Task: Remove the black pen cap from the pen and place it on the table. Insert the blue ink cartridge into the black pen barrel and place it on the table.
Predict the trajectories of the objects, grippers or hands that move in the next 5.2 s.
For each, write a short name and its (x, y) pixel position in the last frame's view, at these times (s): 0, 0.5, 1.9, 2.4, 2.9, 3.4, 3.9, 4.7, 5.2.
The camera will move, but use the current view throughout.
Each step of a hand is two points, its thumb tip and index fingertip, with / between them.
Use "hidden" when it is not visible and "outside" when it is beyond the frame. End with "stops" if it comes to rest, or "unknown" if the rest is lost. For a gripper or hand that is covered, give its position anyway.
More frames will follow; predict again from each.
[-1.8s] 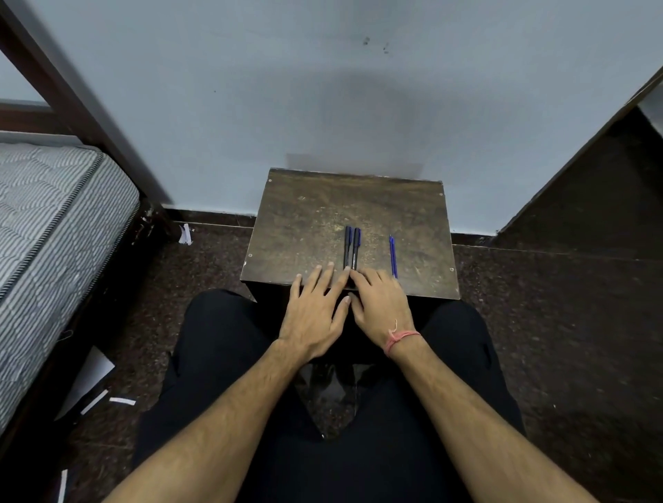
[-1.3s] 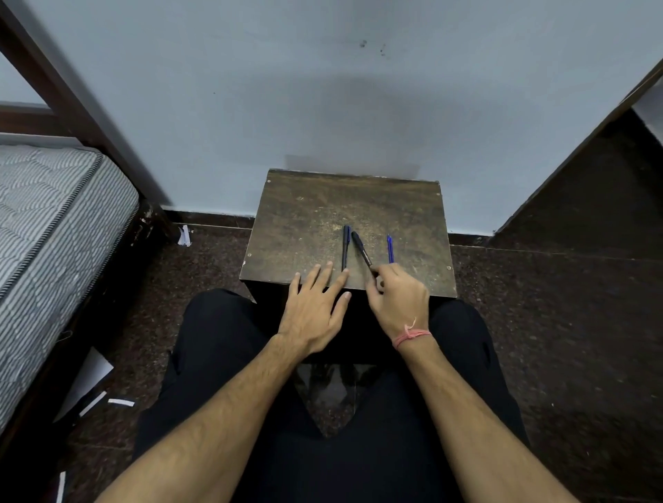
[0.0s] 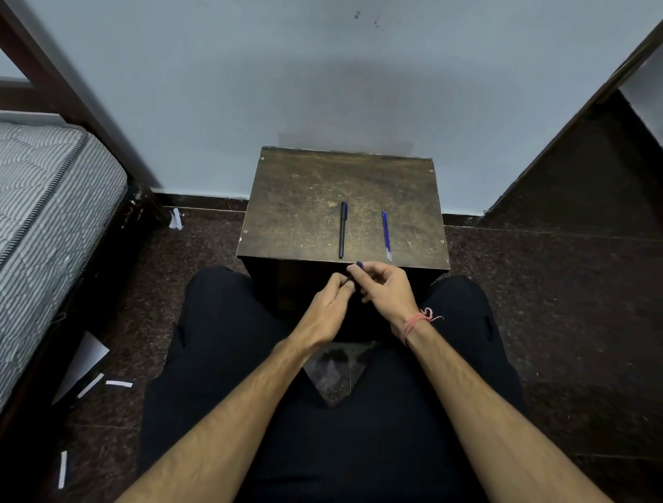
black pen barrel: (347, 280) hidden (324, 249) (345, 294) (344, 303) (343, 298) (343, 302) (343, 299) (329, 291)
black pen cap with blue clip: (358, 265) (364, 254) (323, 213) stops
black and blue pen tip section: hidden hidden hidden hidden (354, 253) (352, 258) (357, 259) (358, 262) (377, 246)
left hand: (351, 280)/(356, 297) (355, 261)/(360, 286) (324, 258)/(339, 266) (353, 279)/(364, 284) (351, 275)/(363, 276) (350, 276)/(361, 276) (352, 280)/(364, 281) (352, 271)/(364, 287) (337, 270)/(348, 275)
right hand: (351, 268)/(351, 274) (359, 255)/(356, 255) (324, 227)/(325, 245) (354, 251)/(345, 261) (350, 254)/(344, 253) (353, 252)/(350, 239) (353, 263)/(354, 249) (360, 262)/(357, 247) (381, 243)/(385, 236)

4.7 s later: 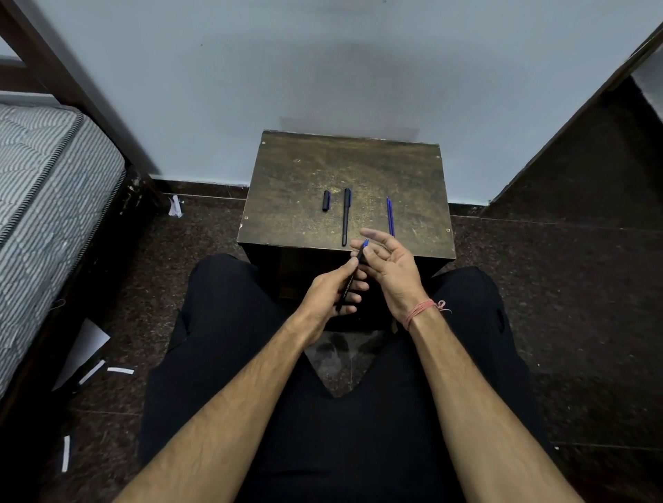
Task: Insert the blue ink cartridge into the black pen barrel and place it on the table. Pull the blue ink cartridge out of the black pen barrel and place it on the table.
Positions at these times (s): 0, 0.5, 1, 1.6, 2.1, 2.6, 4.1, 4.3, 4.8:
black pen barrel: (347, 287) (333, 279) (316, 271) (316, 270) (340, 283) (335, 286) (309, 262) (315, 265) (334, 279)
black and blue pen tip section: (363, 250) (382, 233) (355, 230) (326, 226) stops
blue ink cartridge: hidden (347, 249) (322, 232) (321, 230) (359, 256) (378, 242) (306, 214) (307, 220) (307, 220)
left hand: (356, 259)/(368, 276) (341, 258)/(351, 263) (323, 247)/(332, 249) (321, 246)/(331, 248) (351, 263)/(361, 270) (336, 266)/(359, 265) (305, 251)/(309, 245) (314, 254)/(318, 247) (335, 270)/(340, 263)
right hand: (364, 250)/(361, 235) (387, 231)/(390, 223) (320, 218)/(329, 215) (336, 199)/(335, 214) (361, 249)/(362, 247) (380, 240)/(374, 238) (307, 209)/(312, 211) (374, 225)/(377, 226) (393, 244)/(396, 241)

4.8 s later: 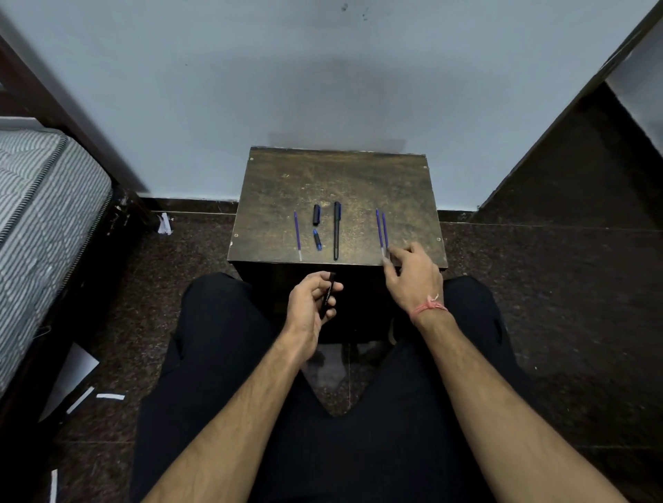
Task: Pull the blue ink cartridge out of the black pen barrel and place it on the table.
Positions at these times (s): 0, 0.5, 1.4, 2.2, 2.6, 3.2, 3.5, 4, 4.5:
black pen barrel: (327, 295) (332, 289) (337, 282) (340, 286) (344, 287) (327, 287) (311, 270) (307, 267) (320, 272)
black and blue pen tip section: (317, 241) (317, 241) (317, 241) (317, 241) (317, 241) (317, 241) (317, 241) (339, 242) (362, 243)
blue ink cartridge: (385, 233) (405, 237) (396, 240) (361, 251) (352, 272) (323, 254) (305, 247) (296, 243) (318, 251)
left hand: (328, 285)/(332, 277) (335, 278)/(335, 269) (343, 281)/(345, 267) (346, 288)/(349, 271) (349, 288)/(352, 272) (327, 277)/(326, 263) (313, 270)/(311, 257) (309, 266)/(306, 252) (323, 274)/(324, 259)
right hand: (385, 256)/(387, 252) (399, 260)/(402, 261) (376, 263)/(375, 256) (351, 274)/(345, 273) (355, 260)/(352, 256) (349, 270)/(345, 258) (326, 239)/(316, 233) (314, 247)/(317, 252) (360, 251)/(363, 242)

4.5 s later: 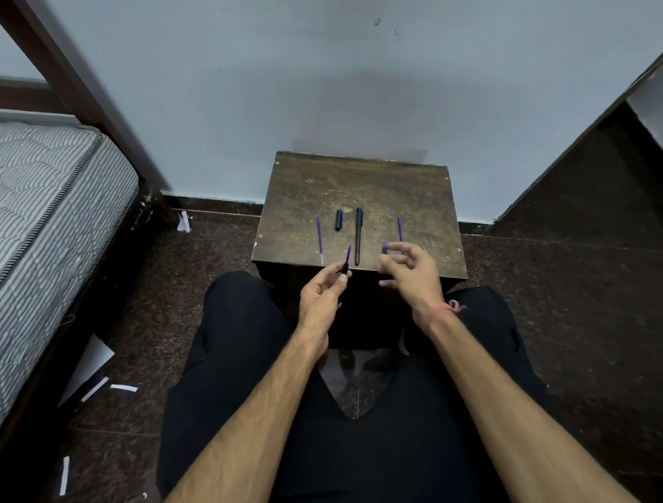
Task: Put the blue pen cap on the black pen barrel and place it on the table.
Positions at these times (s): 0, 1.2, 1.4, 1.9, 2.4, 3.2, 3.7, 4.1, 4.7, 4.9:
black pen barrel: (343, 276) (371, 299) (371, 300) (374, 300) (372, 302) (371, 308) (372, 306) (375, 307) (381, 306) (378, 295)
black and blue pen tip section: (384, 250) (400, 264) (400, 264) (398, 266) (386, 274) (382, 283) (388, 277) (391, 272) (395, 268) (389, 258)
blue ink cartridge: (348, 255) (386, 282) (386, 282) (386, 283) hidden hidden hidden hidden hidden hidden
left hand: (346, 278)/(347, 263) (371, 299)/(376, 289) (371, 299)/(376, 289) (376, 298)/(379, 290) (377, 299)/(376, 288) (379, 300)/(380, 291) (381, 300)/(381, 290) (381, 292)/(390, 295) (384, 298)/(392, 301) (378, 286)/(390, 289)
right hand: (382, 258)/(386, 249) (396, 273)/(389, 262) (397, 273)/(390, 263) (394, 277)/(387, 268) (377, 277)/(383, 278) (388, 268)/(379, 269) (380, 279)/(386, 276) (392, 271)/(383, 267) (390, 266)/(387, 266) (395, 254)/(388, 247)

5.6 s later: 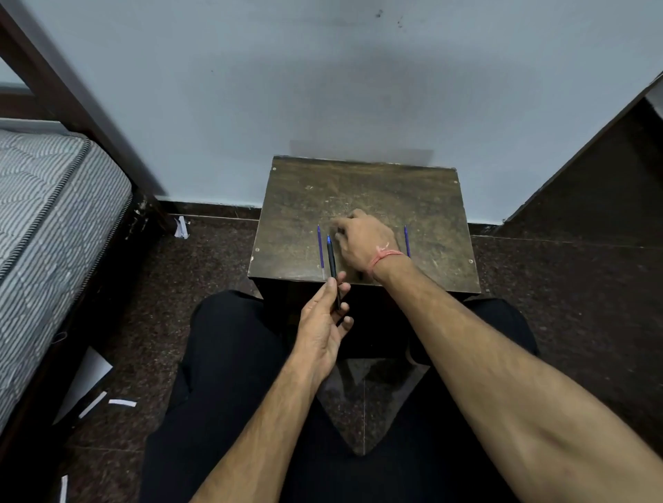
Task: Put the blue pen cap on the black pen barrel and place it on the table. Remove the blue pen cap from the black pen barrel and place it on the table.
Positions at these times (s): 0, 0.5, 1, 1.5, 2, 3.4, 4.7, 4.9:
black pen barrel: (336, 285) (337, 286) (390, 317) (391, 313) (392, 312) (390, 295) (380, 249) (380, 252)
black pen cap with blue clip: (351, 239) (357, 243) (435, 272) (427, 275) (418, 281) (401, 258) (376, 226) (376, 227)
black and blue pen tip section: (329, 246) (336, 248) (404, 294) (406, 291) hidden hidden hidden hidden
left hand: (335, 281)/(345, 276) (337, 283)/(349, 277) (380, 312)/(396, 317) (375, 310)/(393, 318) (377, 310)/(394, 318) (378, 312)/(385, 308) (362, 289)/(365, 287) (355, 287)/(361, 287)
right hand: (337, 232)/(331, 226) (357, 249)/(359, 241) (434, 273)/(436, 259) (425, 277)/(428, 260) (416, 282)/(416, 264) (380, 299)/(376, 287) (373, 251)/(382, 244) (354, 254)/(361, 252)

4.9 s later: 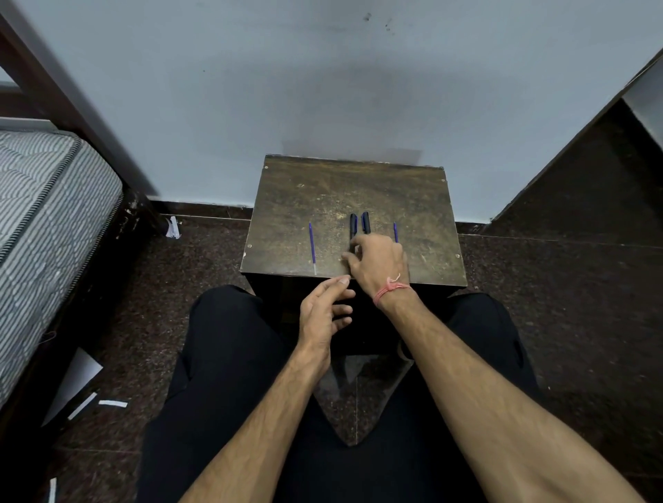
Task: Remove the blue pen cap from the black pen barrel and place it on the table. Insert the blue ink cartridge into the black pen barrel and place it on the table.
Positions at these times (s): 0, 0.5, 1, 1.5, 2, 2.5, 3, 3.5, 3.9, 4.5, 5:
black pen barrel: (352, 245) (348, 268) (343, 297) (369, 297) (362, 300) (356, 302) (348, 298) (348, 295) (346, 290) (347, 290) (371, 292)
black pen cap with blue clip: (353, 223) (342, 244) (347, 272) (381, 282) (390, 274) (378, 283) (380, 275) (366, 257) (360, 218) (348, 222) (354, 224)
left hand: (345, 280)/(351, 281) (331, 281)/(337, 284) (346, 284)/(359, 281) (374, 292)/(389, 310) (372, 290)/(350, 328) (356, 296)/(350, 323) (348, 292)/(348, 316) (345, 288)/(348, 310) (345, 283)/(346, 305) (346, 285)/(349, 304) (371, 300)/(381, 296)
right hand: (345, 249)/(352, 247) (349, 287)/(349, 286) (364, 294)/(366, 291) (375, 288)/(371, 283) (389, 277)/(383, 270) (377, 286)/(371, 282) (378, 277)/(384, 268) (367, 265)/(369, 260) (360, 221)/(363, 220) (345, 223)/(351, 225) (374, 269)/(375, 270)

